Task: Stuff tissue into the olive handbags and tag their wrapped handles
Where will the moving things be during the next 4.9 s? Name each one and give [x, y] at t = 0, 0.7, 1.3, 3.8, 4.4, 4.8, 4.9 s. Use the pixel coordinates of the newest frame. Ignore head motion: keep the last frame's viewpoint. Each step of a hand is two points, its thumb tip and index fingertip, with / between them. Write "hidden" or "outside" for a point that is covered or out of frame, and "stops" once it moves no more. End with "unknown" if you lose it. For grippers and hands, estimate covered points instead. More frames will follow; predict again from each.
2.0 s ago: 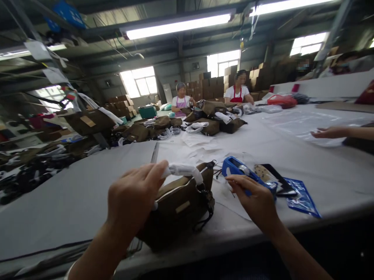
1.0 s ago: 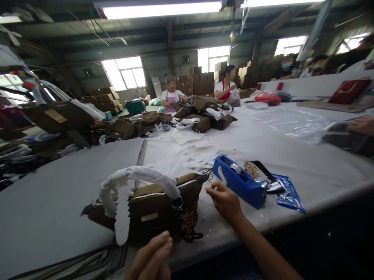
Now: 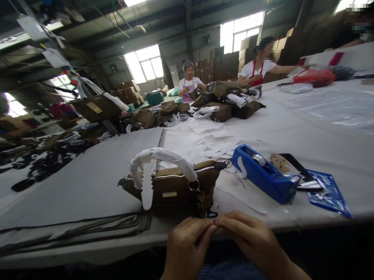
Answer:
left hand: [211, 227]/[215, 226] [187, 198]/[189, 192] [188, 198]/[191, 191] [198, 205]/[199, 201] [199, 207]/[204, 207] [199, 207]/[202, 210] [200, 208]/[203, 211]
right hand: [226, 229]/[215, 224] [224, 191]/[220, 190] [219, 188]/[215, 187] [212, 196]/[205, 194] [206, 204]/[205, 202] [207, 205]/[202, 203] [208, 205]/[201, 203]

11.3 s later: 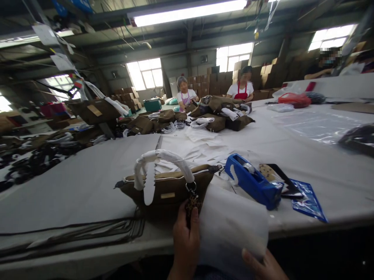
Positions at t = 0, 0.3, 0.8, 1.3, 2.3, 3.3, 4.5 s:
leopard-print bag charm: [192, 206] [185, 213] [191, 211] [190, 212] [193, 209] [188, 205] hidden
white tissue sheet: [233, 232] [225, 237] [197, 226] [195, 222] [194, 226] [193, 224] [191, 214]
left hand: [194, 207]/[192, 201] [188, 213]/[189, 216] [195, 217]/[196, 215] [191, 222]/[192, 213] [159, 224]/[163, 216] [191, 214]/[187, 200] [192, 226]/[182, 199]
right hand: [241, 243]/[231, 234] [232, 236]/[224, 236] [203, 215]/[195, 219] [193, 211]/[191, 207] [196, 206]/[192, 200] [196, 208]/[194, 208] [191, 206]/[194, 216]

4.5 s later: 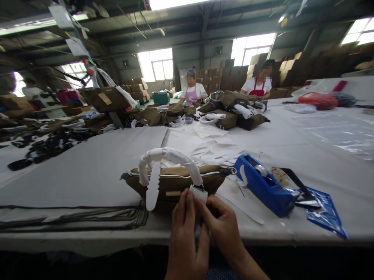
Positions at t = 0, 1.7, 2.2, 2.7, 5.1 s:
piece of clear tape: hidden hidden [307, 210] [288, 222] hidden
left hand: [198, 224]/[190, 195] [200, 211]/[192, 208] unknown
right hand: [199, 204]/[201, 215] [300, 176]/[295, 183] [308, 203]/[301, 209] [291, 218]/[288, 224] unknown

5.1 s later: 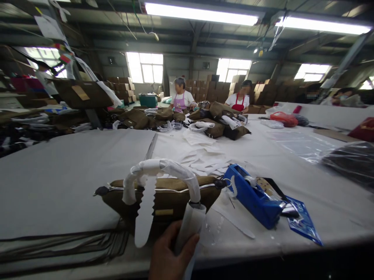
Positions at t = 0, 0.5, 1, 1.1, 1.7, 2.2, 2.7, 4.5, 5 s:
white tissue sheet: [191, 233] [189, 239] [189, 240] [189, 239] [189, 243] [190, 244] [192, 234] hidden hidden
piece of clear tape: hidden hidden hidden [197, 234] [201, 219] hidden hidden hidden hidden

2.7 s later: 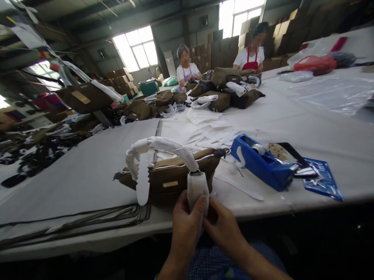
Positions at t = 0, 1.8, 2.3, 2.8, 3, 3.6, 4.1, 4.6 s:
white tissue sheet: [198, 202] hidden hidden hidden [190, 210] [192, 209] [191, 209] [192, 217]
piece of clear tape: hidden hidden [296, 172] [297, 174] [293, 191] [193, 232] [194, 215] hidden
right hand: [200, 217]/[201, 214] [296, 148]/[289, 154] [298, 172]/[296, 174] [293, 172]/[296, 178] [287, 184]/[289, 189] [195, 227]/[200, 185] [192, 211]/[207, 172] [207, 222]/[205, 205]

